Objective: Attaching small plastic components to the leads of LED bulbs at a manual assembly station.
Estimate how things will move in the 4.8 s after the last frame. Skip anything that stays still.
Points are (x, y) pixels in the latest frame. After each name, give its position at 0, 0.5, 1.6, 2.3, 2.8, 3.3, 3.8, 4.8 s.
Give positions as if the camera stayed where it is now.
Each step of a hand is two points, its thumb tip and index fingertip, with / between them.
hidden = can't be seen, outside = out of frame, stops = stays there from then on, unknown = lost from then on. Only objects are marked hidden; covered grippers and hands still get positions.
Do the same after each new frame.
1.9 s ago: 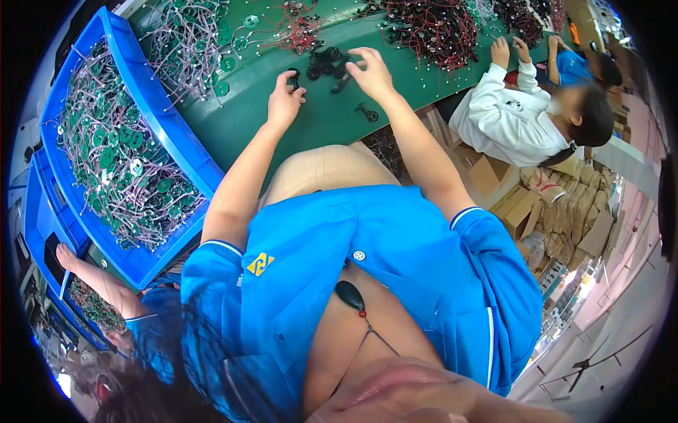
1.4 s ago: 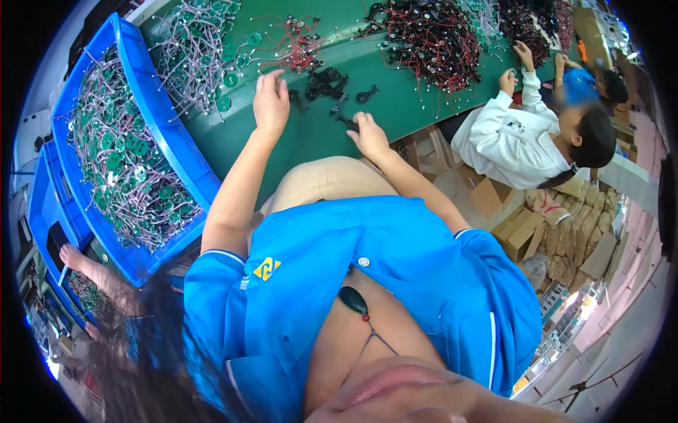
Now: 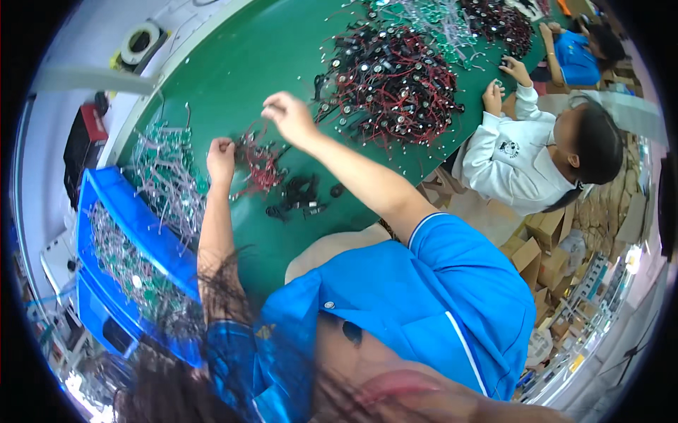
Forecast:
black plastic housing: (337, 190) (337, 190) (337, 190) (331, 197) (301, 251) (312, 292) (312, 298) (321, 297)
LED bulb with red leads: (266, 110) (357, 158) (355, 156) (347, 171) (339, 216) (327, 277) (319, 288) (324, 284)
left hand: (232, 146)/(227, 144) (263, 158)/(259, 148) (285, 100)/(272, 89) (329, 198)/(327, 184) (296, 248)/(296, 233) (306, 284)/(305, 268) (313, 285)/(307, 269) (316, 283)/(315, 268)
right hand: (265, 113)/(268, 106) (348, 139)/(346, 132) (353, 161)/(358, 164) (347, 176)/(351, 174) (307, 246)/(310, 242) (329, 281)/(334, 278) (329, 290)/(331, 288) (334, 292)/(336, 293)

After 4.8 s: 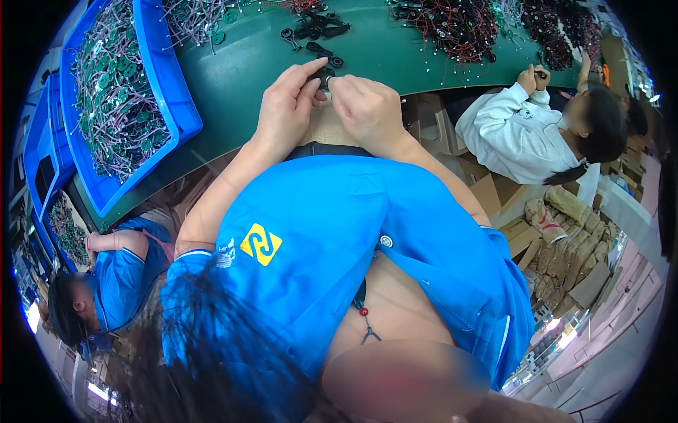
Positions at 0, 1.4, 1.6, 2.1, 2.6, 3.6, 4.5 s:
black plastic housing: (324, 77) (326, 85) (325, 85) (323, 86) (326, 83) (317, 79) (480, 4)
left hand: (316, 82)/(327, 61) (323, 87)/(329, 72) (322, 91)/(326, 74) (312, 75)/(327, 65) (313, 74)/(331, 69) (317, 78)/(322, 69) (303, 6)/(304, 5)
right hand: (334, 96)/(338, 95) (336, 89)/(339, 87) (335, 91)/(336, 88) (339, 91)/(339, 83) (339, 94)/(338, 83) (332, 102)/(328, 84) outside

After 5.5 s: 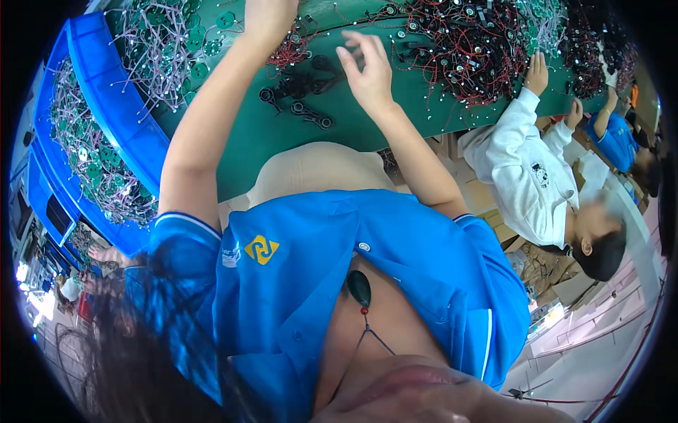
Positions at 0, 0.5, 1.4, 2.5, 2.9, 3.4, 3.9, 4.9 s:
black plastic housing: hidden hidden hidden (276, 96) (294, 107) (292, 108) (279, 149) (293, 168)
LED bulb with red leads: hidden (317, 96) (362, 83) (325, 119) (322, 127) (321, 131) (301, 161) (299, 170)
left hand: outside (318, 100)/(328, 112) (296, 88)/(297, 76) (284, 100)/(265, 90) (293, 99)/(277, 90) (291, 116)/(286, 105) (274, 157)/(275, 138) (286, 171)/(295, 152)
right hand: (336, 54)/(343, 39) (324, 111)/(321, 96) (363, 86)/(363, 92) (326, 124)/(328, 126) (323, 132)/(328, 135) (323, 135)/(325, 136) (303, 169)/(310, 166) (300, 176)/(305, 176)

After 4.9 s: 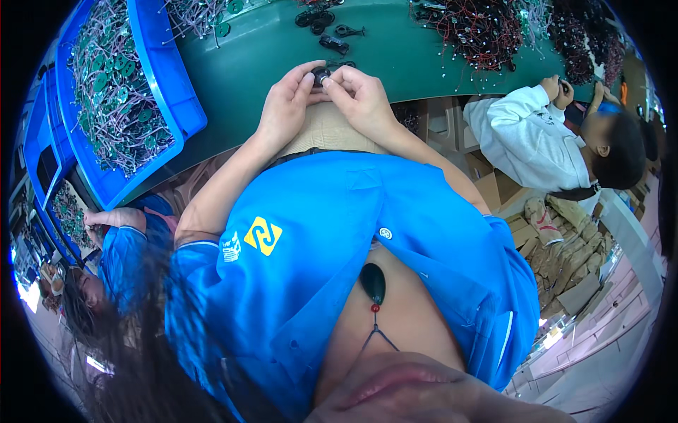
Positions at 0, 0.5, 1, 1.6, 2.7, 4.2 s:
black plastic housing: (320, 76) (316, 78) (313, 80) (331, 68) hidden hidden
left hand: (313, 76)/(323, 64) (319, 87)/(325, 69) (317, 80)/(321, 70) (330, 64)/(336, 58) (291, 29)/(292, 27) (274, 17)/(276, 1)
right hand: (326, 82)/(330, 89) (327, 89)/(331, 92) (326, 95)/(340, 89) (338, 73)/(348, 58) outside (336, 19)/(338, 21)

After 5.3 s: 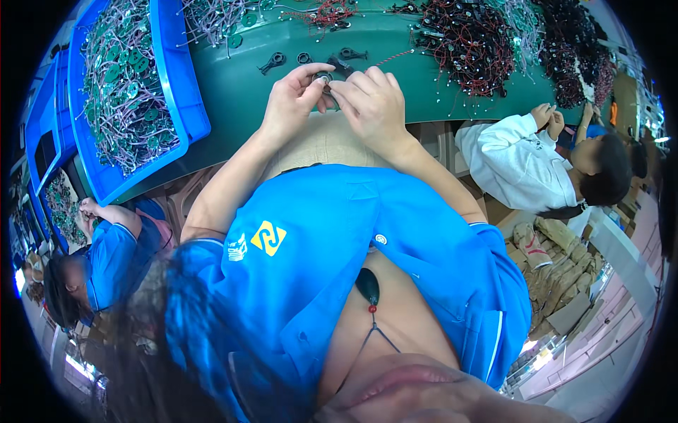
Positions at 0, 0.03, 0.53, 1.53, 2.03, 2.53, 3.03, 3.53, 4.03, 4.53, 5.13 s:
black plastic housing: (324, 85) (324, 85) (323, 95) (430, 38) hidden hidden hidden hidden hidden hidden hidden
black plastic housing: (273, 61) (273, 61) (273, 61) (273, 61) (272, 63) (301, 81) (309, 107) (304, 89) (319, 90) (325, 96) (322, 91)
LED bulb with red leads: hidden hidden hidden hidden hidden hidden (322, 122) (333, 122) (324, 92) stops
left hand: (324, 81)/(331, 68) (324, 83)/(332, 70) (322, 91)/(329, 79) (303, 73)/(294, 54) (265, 73)/(261, 63) (291, 86)/(291, 78) (308, 120)/(308, 113) (302, 95)/(303, 90) (311, 87)/(329, 72) (309, 86)/(323, 84) (317, 86)/(324, 80)
right hand: (339, 97)/(338, 88) (339, 98)/(337, 89) (337, 114)/(333, 103) (425, 40)/(429, 43) (355, 6)/(361, 5) outside (327, 126)/(332, 121) (339, 134)/(344, 127) (328, 96)/(336, 97) (334, 94)/(342, 95) (333, 104)/(335, 97)

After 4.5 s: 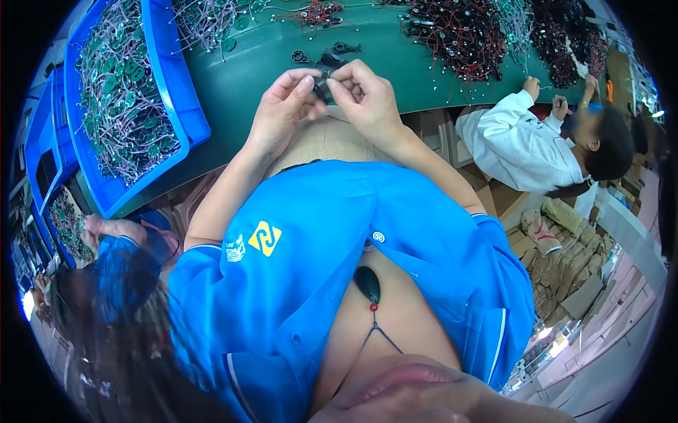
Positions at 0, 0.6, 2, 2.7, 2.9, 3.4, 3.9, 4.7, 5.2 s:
black plastic housing: (322, 87) (319, 83) (318, 89) (319, 87) (335, 76) (457, 1) hidden hidden hidden
black plastic housing: (301, 57) (301, 57) (301, 57) (301, 57) (301, 57) (301, 57) (304, 56) (316, 55) (314, 66)
LED bulb with red leads: (324, 77) (321, 81) (320, 93) hidden hidden hidden hidden hidden hidden
LED bulb with red leads: hidden hidden hidden hidden hidden hidden (331, 21) (343, 5) (326, 47)
left hand: (306, 79)/(320, 76) (313, 79)/(320, 73) (320, 91)/(327, 83) (319, 84)/(326, 81) (336, 79)/(343, 74) (305, 72)/(298, 56) (298, 70)/(294, 64) (313, 50)/(313, 43) (314, 53)/(319, 45)
right hand: (332, 85)/(339, 85) (331, 95)/(333, 88) (328, 106)/(334, 103) (331, 93)/(338, 73) (340, 89)/(342, 80) (446, 3)/outside (332, 20)/(332, 12) (343, 1)/(344, 6) (333, 72)/(339, 64)

